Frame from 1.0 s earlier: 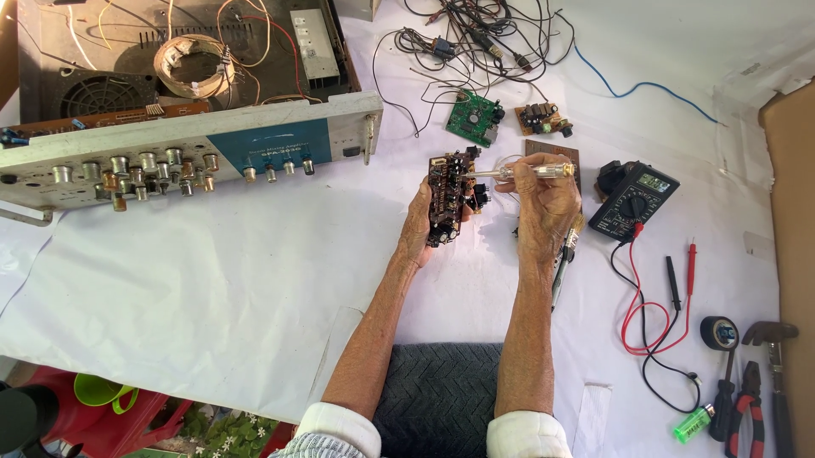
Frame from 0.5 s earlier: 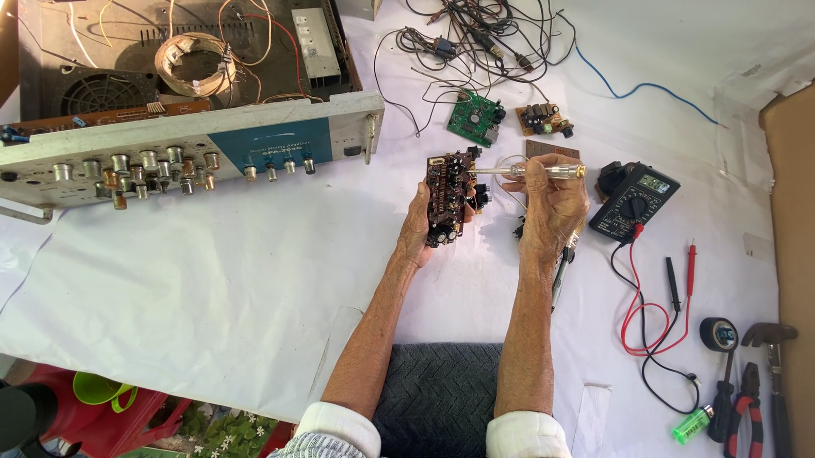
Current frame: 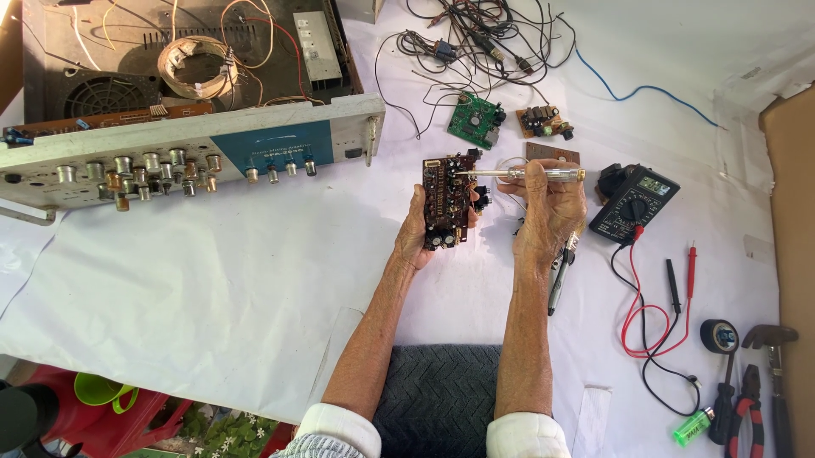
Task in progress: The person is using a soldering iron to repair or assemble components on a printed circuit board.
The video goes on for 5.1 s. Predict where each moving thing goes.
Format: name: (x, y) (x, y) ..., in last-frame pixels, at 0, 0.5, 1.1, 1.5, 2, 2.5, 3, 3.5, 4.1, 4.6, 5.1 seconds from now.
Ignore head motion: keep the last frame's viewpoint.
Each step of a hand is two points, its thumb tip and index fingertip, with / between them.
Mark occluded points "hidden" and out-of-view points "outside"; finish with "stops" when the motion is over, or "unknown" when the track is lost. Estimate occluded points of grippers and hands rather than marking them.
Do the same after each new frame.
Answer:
clear-handled tester screwdriver: (525, 174) (518, 174) (517, 177) (514, 177) (510, 176) (499, 173) (519, 176) (514, 177) stops
right hand: (534, 163)/(535, 165) (527, 162)/(530, 165) (528, 163)/(531, 167) (525, 163)/(529, 168) (521, 163)/(526, 169) (513, 161)/(519, 166) (526, 160)/(534, 169) (521, 159)/(528, 171) stops

